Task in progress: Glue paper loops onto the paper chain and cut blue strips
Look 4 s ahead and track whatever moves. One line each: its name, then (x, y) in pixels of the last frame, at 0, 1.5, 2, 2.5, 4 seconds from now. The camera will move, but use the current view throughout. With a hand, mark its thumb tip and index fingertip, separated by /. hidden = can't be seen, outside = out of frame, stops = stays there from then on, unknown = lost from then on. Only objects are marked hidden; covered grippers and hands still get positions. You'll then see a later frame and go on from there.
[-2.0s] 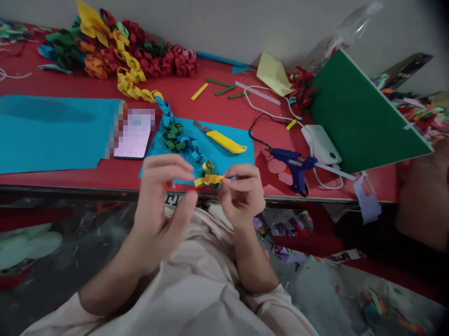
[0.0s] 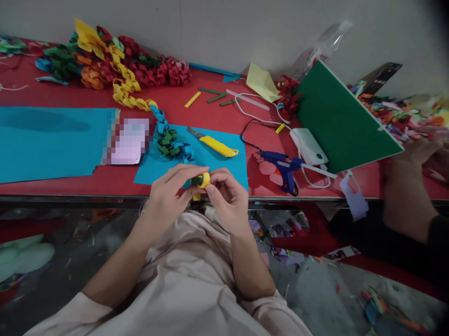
multicolored paper chain: (186, 152) (177, 146) (154, 132) (173, 125) (183, 148)
green paper strip: (227, 104) (227, 104) (230, 66) (235, 9) (213, 199)
left hand: (197, 182)/(209, 172) (193, 173)/(192, 158) (151, 133)/(148, 120) (184, 128)/(186, 111) (202, 221)/(217, 226)
right hand: (208, 184)/(208, 185) (193, 175)/(198, 180) (219, 103)/(221, 102) (230, 40)/(227, 37) (213, 178)/(210, 169)

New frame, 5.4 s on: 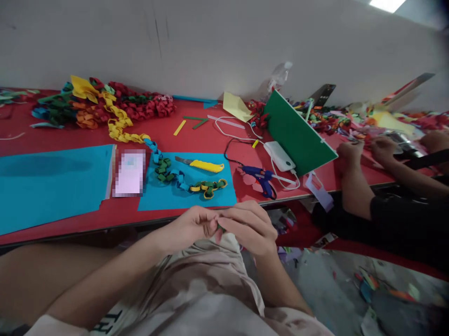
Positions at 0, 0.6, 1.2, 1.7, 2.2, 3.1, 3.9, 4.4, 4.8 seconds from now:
multicolored paper chain: (181, 181) (183, 177) (204, 192) (181, 186) (187, 197) (193, 189) (174, 182) (183, 200) (184, 200)
green paper strip: (220, 225) (249, 206) (229, 196) (207, 189) (191, 181) (183, 174) (180, 181) (182, 186) (182, 186)
blue hot glue gun: (260, 176) (260, 176) (260, 176) (260, 176) (260, 176) (260, 176) (271, 184) (253, 193) (238, 202)
left hand: (225, 223)/(215, 243) (230, 191)/(225, 189) (216, 197)/(218, 190) (196, 181)/(198, 181) (196, 181)/(199, 169) (187, 175)/(186, 166) (188, 184)/(184, 173) (191, 194)/(188, 178) (191, 194)/(189, 179)
right hand: (225, 224)/(216, 222) (248, 206)/(247, 207) (227, 193)/(226, 200) (218, 185)/(215, 181) (204, 186)/(203, 184) (234, 194)/(234, 193) (257, 193)/(251, 192) unknown

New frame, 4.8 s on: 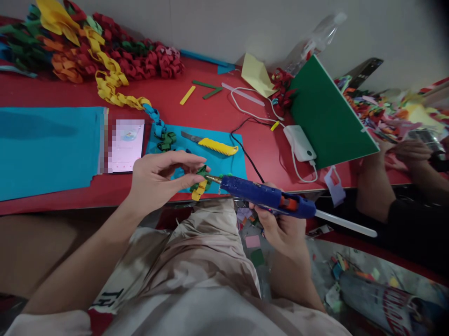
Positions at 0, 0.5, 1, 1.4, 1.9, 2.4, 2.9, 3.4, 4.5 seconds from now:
multicolored paper chain: (195, 187) (197, 187) (197, 187) (198, 188) (200, 179) (203, 181) (182, 152) (185, 153) (180, 154)
green paper strip: (202, 172) (202, 173) (203, 173) (204, 173) (200, 164) (205, 168) (207, 171) (212, 173) (211, 178)
blue hot glue gun: (268, 197) (266, 196) (268, 197) (266, 196) (300, 171) (281, 167) stops
left hand: (205, 180)/(204, 161) (206, 181)/(206, 164) (206, 180)/(205, 165) (207, 180)/(205, 167) (202, 168)/(196, 157) (204, 172)/(201, 160) (204, 177)/(203, 165) (203, 178)/(214, 177) (217, 187)/(209, 192)
right hand: (251, 207)/(250, 206) (251, 207)/(251, 206) (253, 206)/(253, 206) (251, 207)/(251, 206) (286, 182)/(281, 178) (301, 191)/(298, 194) (216, 179)/(214, 179) (217, 180)/(215, 180) (206, 197)/(219, 178)

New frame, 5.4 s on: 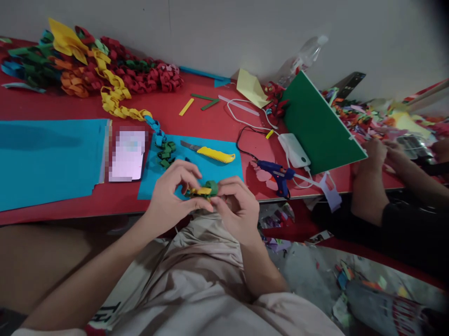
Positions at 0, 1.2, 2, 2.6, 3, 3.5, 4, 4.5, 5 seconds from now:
multicolored paper chain: (193, 189) (185, 174) (185, 175) (185, 173) (185, 172) (185, 172) (185, 172) (185, 174) (193, 170)
green paper strip: (212, 188) (229, 183) (221, 187) (226, 186) (226, 186) (224, 186) (225, 187) (223, 184) (208, 156)
left hand: (216, 201)/(204, 189) (142, 179)/(138, 152) (123, 152)/(118, 121) (128, 171)/(137, 142) (128, 169)/(136, 142) (126, 165)/(126, 130) (127, 174)/(135, 140) (169, 169)/(186, 156) (184, 150)/(191, 134)
right hand: (212, 197)/(214, 199) (223, 187)/(231, 199) (215, 190)/(226, 202) (220, 190)/(230, 203) (219, 191)/(230, 204) (219, 191)/(230, 204) (219, 192)/(230, 204) (214, 189)/(221, 203) (199, 162)/(202, 175)

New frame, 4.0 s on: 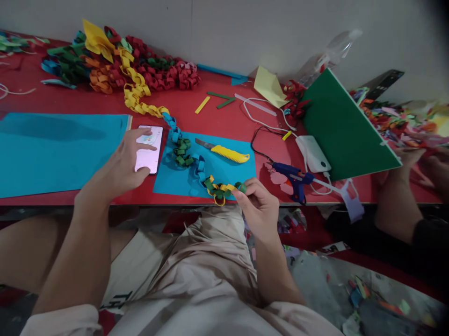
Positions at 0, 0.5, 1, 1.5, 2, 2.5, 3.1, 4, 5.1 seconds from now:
multicolored paper chain: (200, 169) (201, 171) (209, 168) (220, 172) (197, 166) (195, 168) (211, 169) (196, 164) (196, 164)
green paper strip: (240, 187) (239, 184) (226, 154) (231, 153) (190, 147) hidden hidden hidden hidden
yellow paper strip: (203, 104) (203, 104) (203, 104) (203, 104) (203, 104) (212, 117) (234, 150) (242, 189) (230, 181)
left hand: (145, 167)/(154, 135) (185, 165)/(202, 153) (201, 147)/(208, 132) (236, 162)/(230, 147) (197, 148)/(192, 154) (200, 158)/(196, 167) (237, 161)/(236, 146) (228, 212)/(240, 220) (235, 181)/(241, 181)
right hand: (233, 191)/(244, 205) (229, 188)/(236, 202) (217, 159)/(219, 173) (234, 149)/(233, 163) (226, 115)/(212, 125) (202, 107)/(199, 109) (257, 166)/(257, 173) (261, 161)/(254, 162) (230, 195)/(227, 197)

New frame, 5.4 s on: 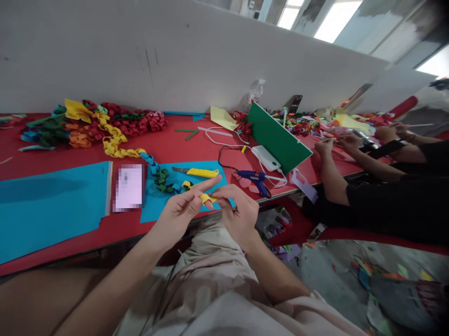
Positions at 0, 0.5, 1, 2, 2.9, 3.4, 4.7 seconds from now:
multicolored paper chain: (169, 187) (169, 187) (172, 186) (183, 182) (186, 180) (183, 190) (189, 192)
yellow paper strip: (207, 198) (209, 187) (227, 185) (219, 179) (201, 155) (205, 169) (198, 177)
left hand: (203, 200)/(210, 209) (203, 188)/(211, 186) (197, 201)/(203, 187) (191, 181)/(188, 177) (191, 182)/(188, 174) (188, 179)/(184, 170) (188, 178)/(187, 174)
right hand: (217, 196)/(211, 200) (227, 200)/(222, 204) (236, 194)/(236, 201) (219, 195)/(215, 183) (195, 178)/(196, 157) (221, 179)/(219, 179) (207, 181)/(208, 176)

